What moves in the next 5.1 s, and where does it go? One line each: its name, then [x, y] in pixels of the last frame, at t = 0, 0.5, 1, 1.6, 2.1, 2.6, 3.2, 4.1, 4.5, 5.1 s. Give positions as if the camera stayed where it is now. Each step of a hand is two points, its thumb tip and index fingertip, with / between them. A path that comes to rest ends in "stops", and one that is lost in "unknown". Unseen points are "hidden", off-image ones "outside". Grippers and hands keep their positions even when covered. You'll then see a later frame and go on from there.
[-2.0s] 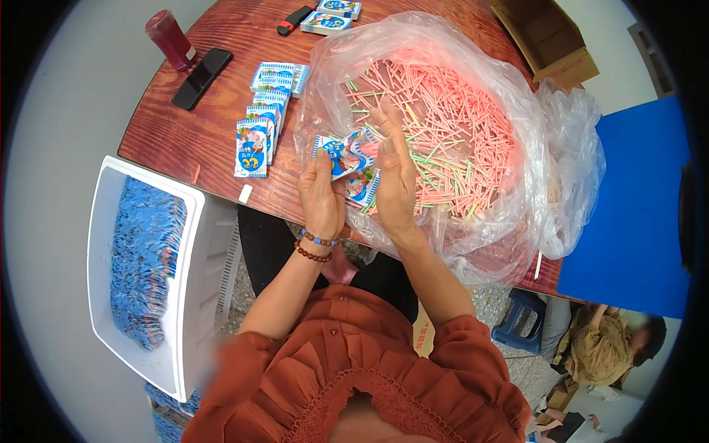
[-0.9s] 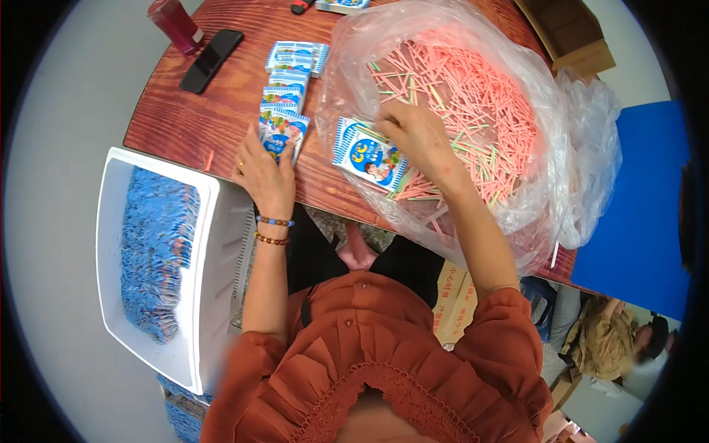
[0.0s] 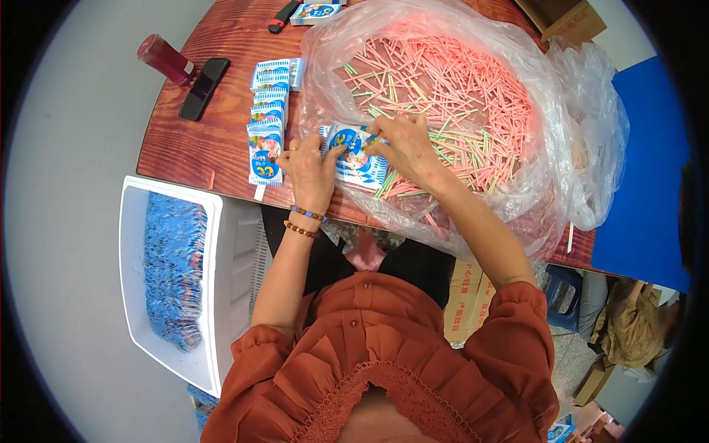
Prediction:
blue and white candy packet: [354, 147] [353, 145] [354, 154] [350, 146] [357, 149] [351, 150] [341, 151] [347, 153] [353, 153] [353, 142]
bunch of pink candy straws: hidden hidden hidden hidden hidden hidden hidden hidden [441, 72] [441, 91]
left hand: [341, 152]/[325, 139] [338, 140]/[342, 133] [339, 148]/[342, 140] [326, 143]/[342, 143] [330, 143]/[349, 149] [330, 153]/[346, 158] [325, 151]/[343, 154] [333, 152]/[350, 154] [334, 150]/[351, 154] [329, 138]/[352, 145]
right hand: [369, 151]/[374, 135] [373, 141]/[371, 137] [369, 148]/[364, 142] [386, 156]/[384, 133] [368, 176]/[358, 157] [406, 59]/[420, 50] [422, 63]/[423, 53] [428, 67]/[427, 64] [435, 62]/[425, 65] [445, 77]/[420, 71]

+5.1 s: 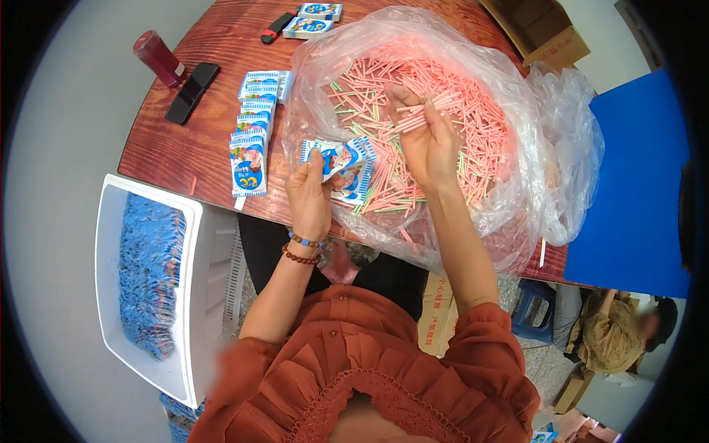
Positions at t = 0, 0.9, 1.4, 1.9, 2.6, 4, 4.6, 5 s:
blue and white candy packet: [338, 157] [336, 162] [341, 159] [352, 137] [316, 150] [254, 178] stops
blue and white candy packet: [350, 184] [350, 184] [350, 184] [350, 184] [350, 184] [338, 164] [334, 171] [344, 178]
bunch of pink candy straws: [424, 113] [390, 153] [373, 138] [387, 127] hidden hidden hidden hidden
left hand: [314, 152]/[335, 160] [310, 159]/[334, 159] [317, 153]/[337, 153] [327, 142]/[340, 135] [313, 157]/[313, 146] [325, 161]/[313, 155] [318, 163]/[320, 156] [322, 164]/[327, 159]
right hand: [429, 100]/[406, 93] [392, 150]/[371, 138] [375, 136]/[357, 115] [406, 112]/[384, 88] [324, 144]/[321, 141] [363, 163]/[372, 152] [352, 168]/[346, 162] [360, 174]/[358, 178]

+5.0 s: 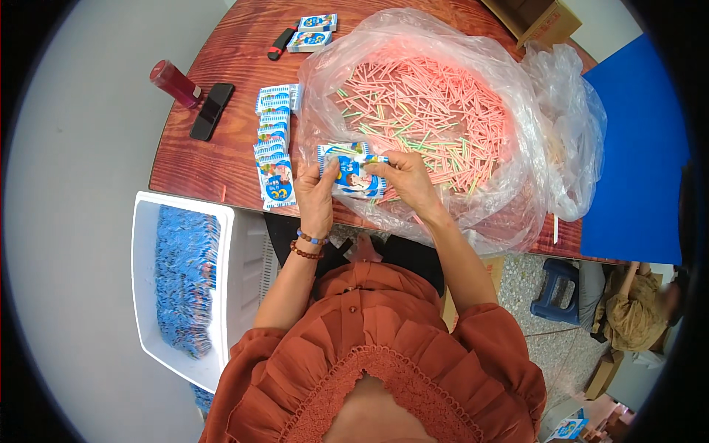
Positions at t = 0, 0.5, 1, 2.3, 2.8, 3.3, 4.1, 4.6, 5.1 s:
blue and white candy packet: [354, 173] [349, 164] [359, 171] [346, 166] [352, 173] [350, 173] [360, 148] [361, 149] [377, 137]
bunch of pink candy straws: hidden hidden hidden hidden hidden [421, 90] [418, 125] [410, 132] [412, 128]
left hand: [335, 163]/[339, 159] [330, 157]/[344, 159] [335, 158]/[345, 161] [333, 163]/[346, 167] [336, 165]/[346, 169] [338, 168]/[348, 168] [339, 142]/[355, 145] [344, 143]/[361, 150] [356, 133]/[372, 134]
right hand: [369, 169]/[367, 172] [396, 168]/[390, 159] [371, 190]/[372, 183] [413, 82]/[414, 79] [424, 87]/[426, 86] [415, 88]/[416, 86] [409, 124]/[401, 117] [403, 127]/[389, 114] [409, 126]/[393, 108]

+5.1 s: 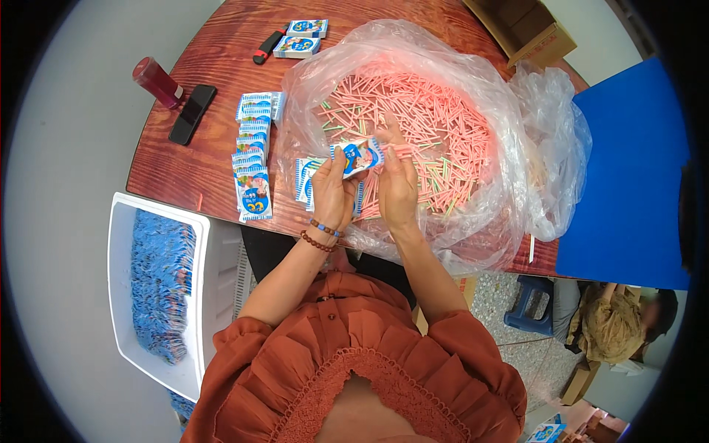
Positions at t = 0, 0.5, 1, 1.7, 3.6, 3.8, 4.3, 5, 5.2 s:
blue and white candy packet: [358, 156] [361, 147] [331, 160] [254, 198] [247, 197] stops
blue and white candy packet: [352, 199] [352, 199] [352, 199] [352, 199] [352, 199] [339, 191] [336, 176] [345, 174] [347, 170]
left hand: [337, 150]/[354, 152] [343, 148]/[352, 142] [317, 164]/[323, 157] [242, 201]/[249, 196] [329, 189]/[321, 175] [333, 188]/[326, 177] [326, 169]/[324, 159] [324, 167]/[325, 164] [326, 167]/[328, 163]
right hand: [392, 149]/[377, 128] [387, 155]/[384, 143] [350, 160]/[343, 160] [260, 188]/[259, 192] [355, 184]/[359, 173] [356, 192]/[359, 171] [348, 173]/[347, 170] stops

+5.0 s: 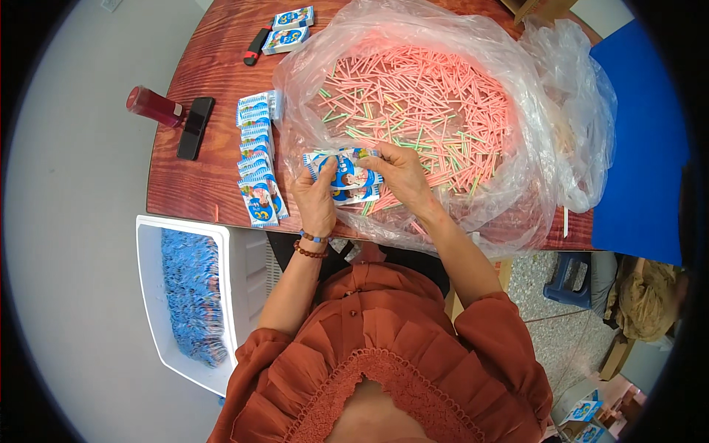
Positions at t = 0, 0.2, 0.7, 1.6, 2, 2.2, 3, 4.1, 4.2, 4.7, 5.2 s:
blue and white candy packet: [345, 169] [345, 166] [342, 163] [318, 173] [320, 172] [314, 173] [343, 170] [375, 150] stops
bunch of pink candy straws: hidden hidden hidden hidden hidden hidden [405, 77] [435, 118] [432, 125] [428, 133] [425, 133]
left hand: [331, 160]/[332, 157] [333, 160]/[335, 155] [320, 154]/[332, 157] [299, 171]/[311, 167] [297, 170]/[312, 170] [295, 172]/[309, 171] [323, 164]/[334, 159] [348, 140]/[363, 149] stops
right hand: [361, 161]/[363, 164] [360, 160]/[359, 160] [390, 145]/[380, 149] [323, 44]/[322, 42] [327, 71]/[336, 58] [323, 77]/[329, 59] [393, 78]/[385, 80] [438, 108]/[428, 109] [432, 115]/[422, 114] [434, 123]/[416, 116] [424, 123]/[411, 116]

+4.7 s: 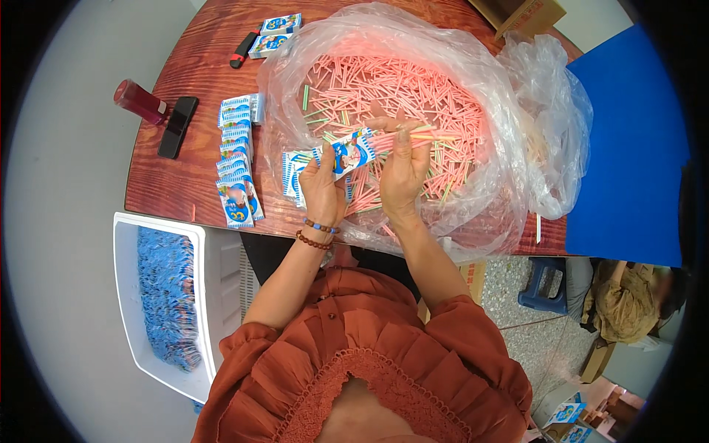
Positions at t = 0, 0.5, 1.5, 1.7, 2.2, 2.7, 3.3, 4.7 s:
blue and white candy packet: [348, 153] [350, 155] [358, 142] [345, 139] [338, 130] [311, 153] [243, 189] hidden
bunch of pink candy straws: [402, 138] [399, 138] [383, 126] hidden hidden hidden hidden hidden
stack of blue and white candy packets: [235, 162] [235, 162] [235, 162] [235, 162] [235, 162] [235, 162] [235, 162] [231, 204]
left hand: [326, 145]/[337, 149] [329, 145]/[339, 151] [334, 137]/[348, 133] [326, 136]/[341, 129] [312, 143]/[325, 135] [304, 164]/[301, 146] [268, 194]/[214, 187] [258, 200]/[209, 201]
right hand: [408, 129]/[391, 122] [399, 129]/[386, 123] [390, 123]/[382, 99] [400, 123]/[398, 101] [363, 126]/[357, 120] [319, 141]/[313, 139] [241, 162]/[246, 159] [229, 208]/[225, 183]

